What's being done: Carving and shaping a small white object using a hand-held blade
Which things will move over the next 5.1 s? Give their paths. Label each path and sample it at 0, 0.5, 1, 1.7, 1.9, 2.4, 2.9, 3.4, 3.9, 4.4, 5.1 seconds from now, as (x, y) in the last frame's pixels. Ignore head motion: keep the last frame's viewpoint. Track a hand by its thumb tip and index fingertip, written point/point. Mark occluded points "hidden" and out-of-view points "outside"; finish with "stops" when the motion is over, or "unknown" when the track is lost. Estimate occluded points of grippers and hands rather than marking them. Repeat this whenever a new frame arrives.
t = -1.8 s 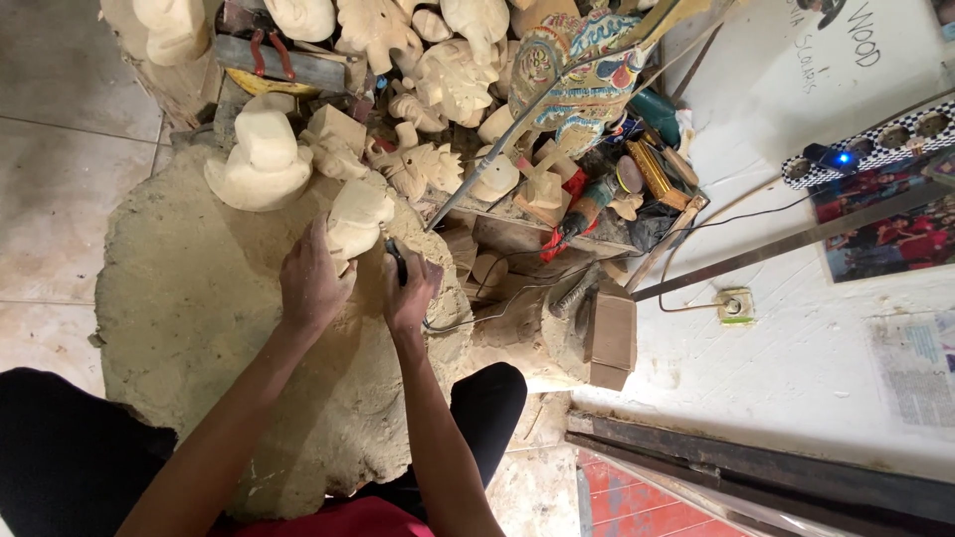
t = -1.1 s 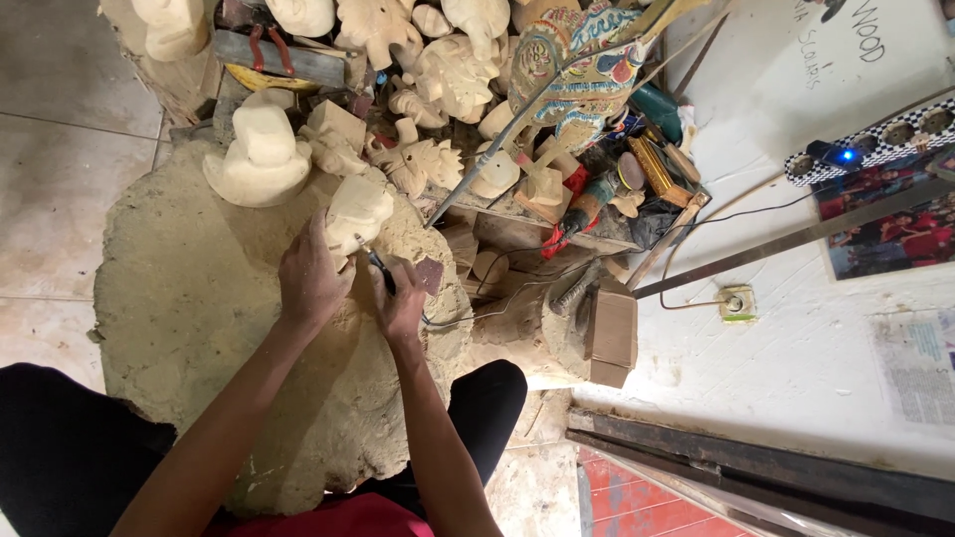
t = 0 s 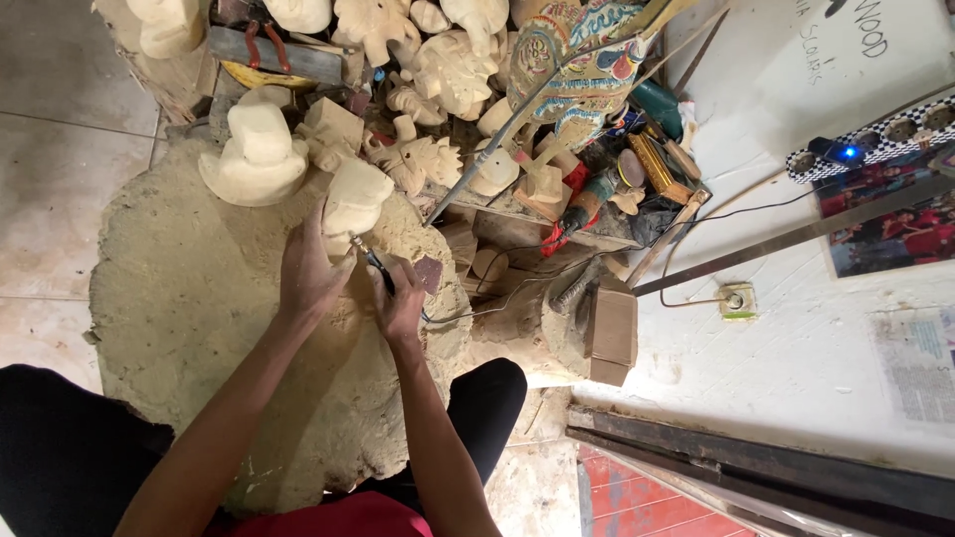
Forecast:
pale wooden puppet head carving: (351, 207) (352, 209) (350, 209) (353, 211) (352, 211) (351, 212) (347, 215) (346, 210) (349, 216) (344, 231) (344, 232)
black corded rotary carving tool: (380, 272) (377, 273) (373, 278) (381, 270) (380, 271) (387, 273) (391, 272) (391, 276) (402, 277) (410, 273) (401, 290)
left hand: (353, 252)/(324, 196) (348, 265)/(328, 197) (345, 265)/(325, 200) (343, 270)/(331, 198) (346, 271)/(330, 199) (350, 279)/(325, 200) (373, 283)/(324, 188) (362, 211)/(354, 149) (373, 211)/(369, 169) (363, 220)/(342, 185) (366, 219)/(363, 175)
right hand: (371, 267)/(374, 256) (369, 267)/(371, 254) (360, 273)/(363, 260) (363, 266)/(366, 265) (358, 267)/(360, 264) (371, 267)/(375, 265) (373, 267)/(375, 258) (371, 270)/(376, 266) (382, 272)/(384, 267) (397, 263)/(398, 260) (379, 281)/(386, 282)

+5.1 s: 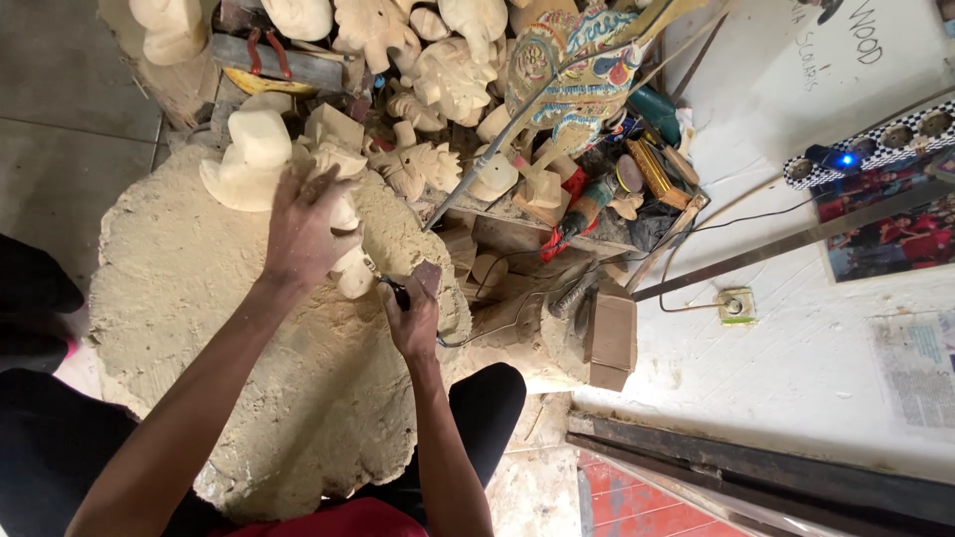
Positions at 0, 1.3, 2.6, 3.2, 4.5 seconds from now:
black corded rotary carving tool: (398, 294) (413, 284) (409, 268) (415, 256) (410, 266)
left hand: (364, 224)/(361, 179) (347, 222)/(339, 218) (361, 236)/(344, 225) (360, 234)/(336, 218) (363, 260)/(350, 208)
right hand: (376, 285)/(383, 286) (393, 276)/(403, 269) (357, 272)/(408, 251) (404, 261)/(413, 254) (401, 268)/(407, 252)

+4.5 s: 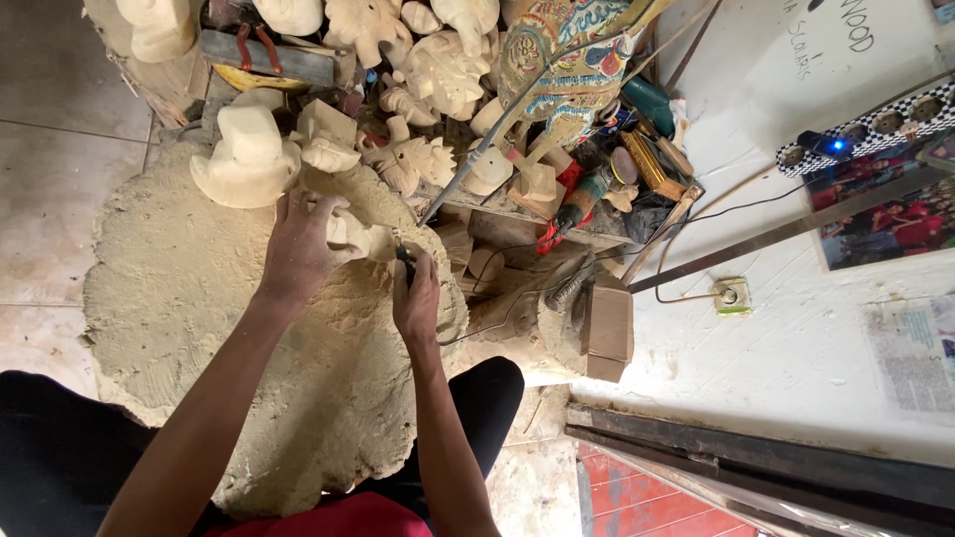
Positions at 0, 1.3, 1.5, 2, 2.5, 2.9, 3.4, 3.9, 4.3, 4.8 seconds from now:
black corded rotary carving tool: (406, 261) (402, 267) (402, 266) (406, 268) (405, 263) (398, 266) (394, 273) (391, 273) (398, 270) (406, 270)
left hand: (358, 255)/(344, 203) (347, 262)/(350, 227) (357, 269)/(355, 224) (345, 265)/(358, 224) (348, 265)/(356, 224) stops
right hand: (396, 263)/(402, 247) (395, 267)/(398, 249) (396, 268)/(399, 252) (402, 272)/(401, 260) (410, 269)/(403, 261) (408, 270)/(406, 278) (387, 275)/(395, 263) (385, 277)/(391, 264) (392, 275)/(396, 259) (401, 272)/(403, 254)

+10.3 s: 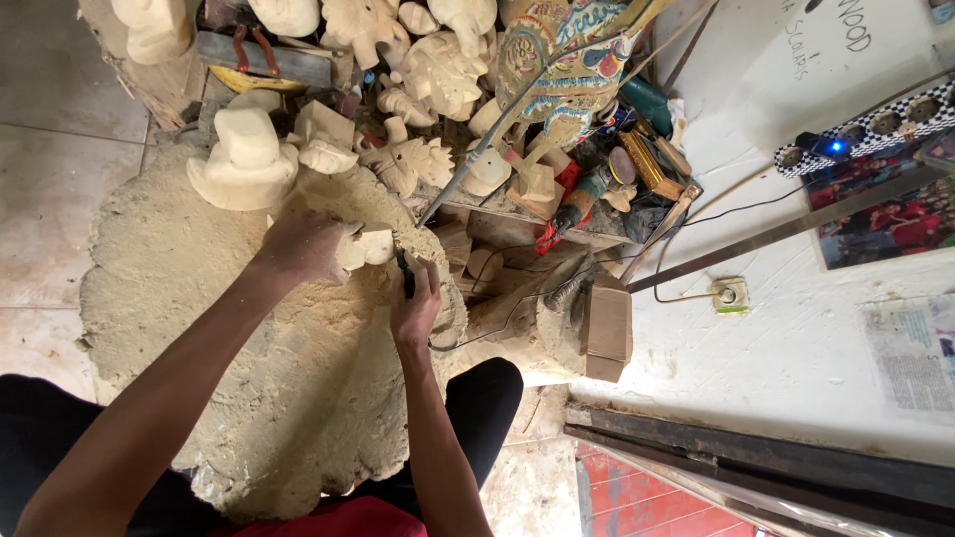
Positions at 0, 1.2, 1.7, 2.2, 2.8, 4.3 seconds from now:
black corded rotary carving tool: (406, 272) (405, 273) (388, 281) (386, 283) (384, 292) (385, 275)
right hand: (401, 271)/(403, 255) (401, 268)/(404, 254) (377, 279)/(381, 261) (377, 281)/(379, 268) (374, 289)/(376, 273) (377, 273)/(381, 261)

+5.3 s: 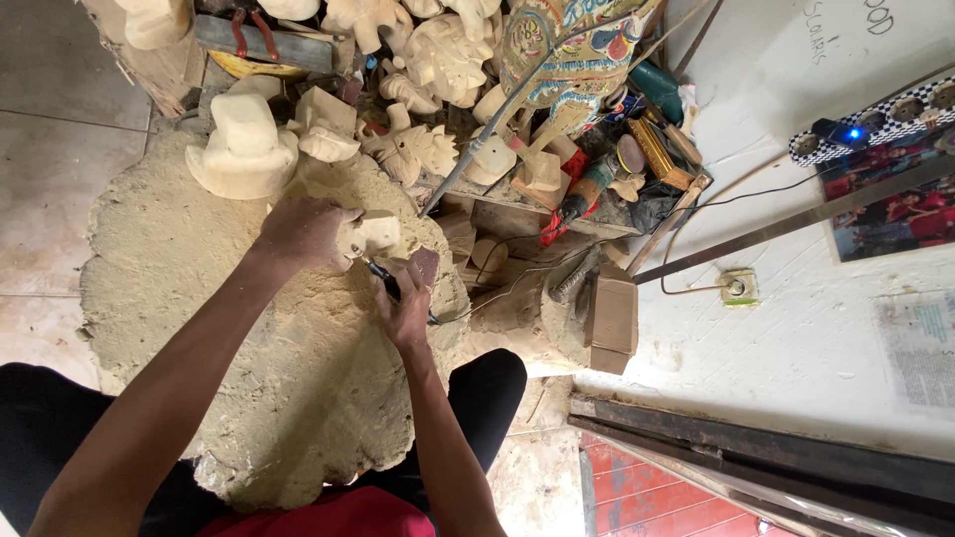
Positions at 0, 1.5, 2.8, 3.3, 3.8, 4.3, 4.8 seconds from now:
left hand: (346, 259)/(363, 216) (317, 230)/(334, 209) (341, 252)/(332, 205) stops

